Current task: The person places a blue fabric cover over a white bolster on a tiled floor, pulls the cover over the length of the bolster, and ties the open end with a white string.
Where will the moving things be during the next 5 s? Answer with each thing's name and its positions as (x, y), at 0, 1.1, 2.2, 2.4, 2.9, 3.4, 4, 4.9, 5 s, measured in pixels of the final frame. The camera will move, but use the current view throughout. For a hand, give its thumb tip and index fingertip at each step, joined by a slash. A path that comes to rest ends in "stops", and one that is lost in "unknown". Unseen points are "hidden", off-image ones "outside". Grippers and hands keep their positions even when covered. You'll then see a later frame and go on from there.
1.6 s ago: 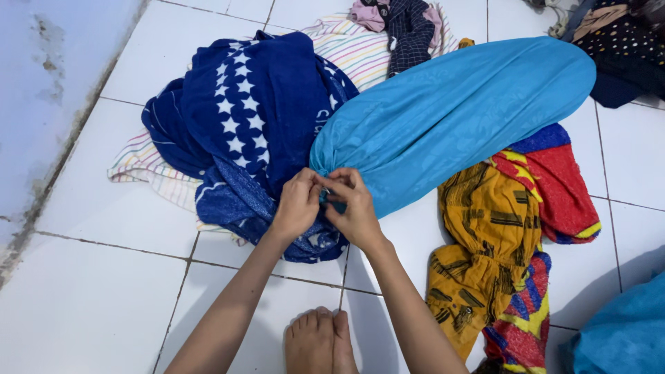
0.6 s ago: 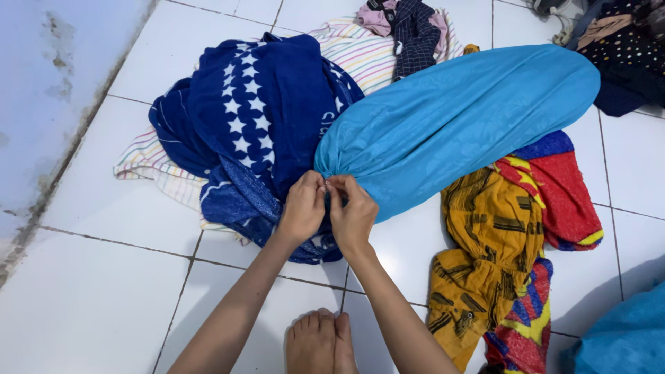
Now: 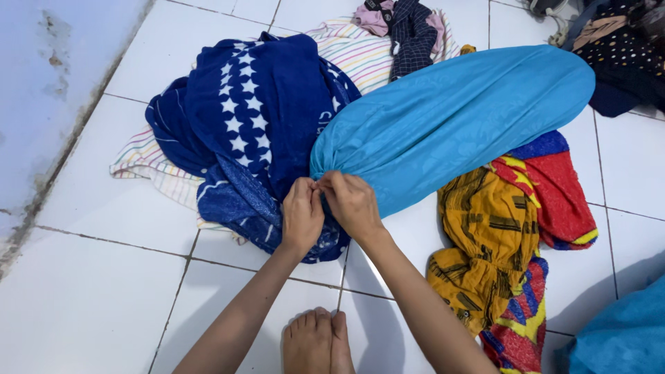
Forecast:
right hand: (324, 185)/(327, 180) (313, 185)/(312, 169) (329, 191)/(329, 164) (327, 187)/(334, 164) (327, 185)/(342, 162) (325, 188)/(336, 170) (323, 188)/(330, 165) (329, 191)/(340, 178) (331, 191)/(343, 177)

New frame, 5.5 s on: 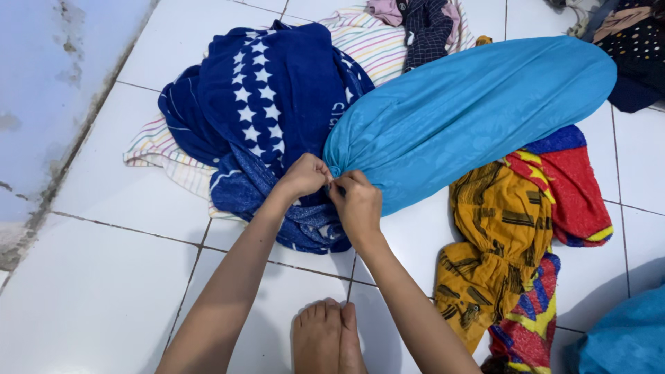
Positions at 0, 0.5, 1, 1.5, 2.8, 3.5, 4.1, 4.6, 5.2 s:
white string: (331, 182) (331, 182) (333, 181) (334, 181) (335, 181) (340, 193) (332, 192) (340, 181) (327, 176)
right hand: (331, 186)/(335, 182) (333, 182)/(338, 181) (339, 183)/(340, 176) (339, 183)/(340, 176) (335, 190)/(340, 183) (340, 212)/(341, 213) (339, 203)/(336, 203) (343, 180)/(348, 181) (332, 175)/(333, 171)

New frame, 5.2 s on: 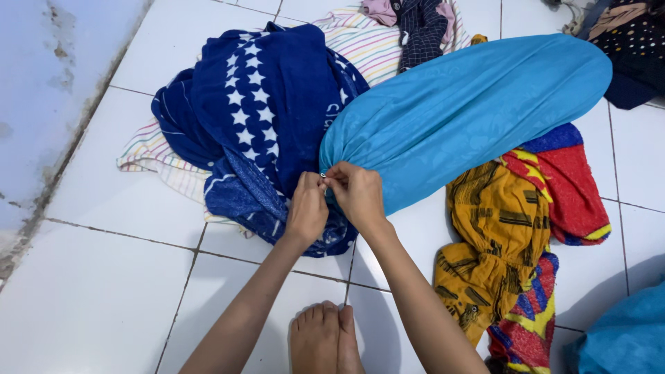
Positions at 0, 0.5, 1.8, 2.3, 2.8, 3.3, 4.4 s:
white string: (323, 179) (322, 183) hidden (323, 184) (327, 185) (330, 186) (330, 191)
right hand: (328, 178)/(329, 174) (327, 182)/(329, 177) (324, 193)/(328, 189) (328, 195)/(333, 191) (327, 194)/(332, 188) (336, 186)/(339, 182) (342, 192)/(333, 184)

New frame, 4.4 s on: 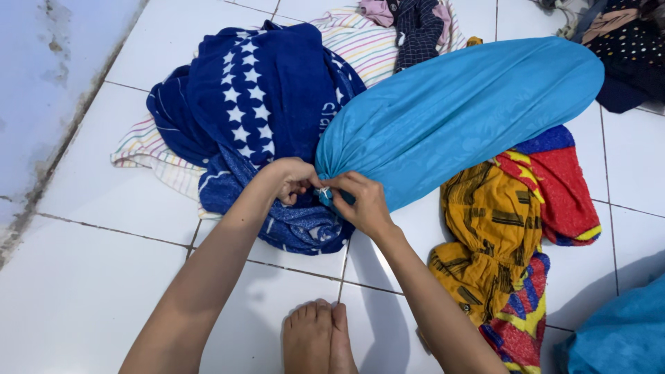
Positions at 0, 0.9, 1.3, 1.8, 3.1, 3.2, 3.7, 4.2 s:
white string: (324, 191) (320, 191) (321, 189) (320, 188) (337, 183) (338, 182) (341, 184) (343, 189)
left hand: (321, 186)/(313, 185) (319, 189)/(317, 191) (320, 188)/(317, 190) (321, 189)/(316, 191) (342, 193)/(339, 175) (342, 194)/(339, 176) (344, 192)/(331, 183) (345, 195)/(345, 180)
right hand: (336, 192)/(327, 184) (327, 193)/(329, 191) (326, 189)/(330, 185) (327, 191)/(330, 191) (347, 182)/(345, 173) (347, 184)/(346, 177) (352, 171)/(348, 166) (354, 192)/(355, 194)

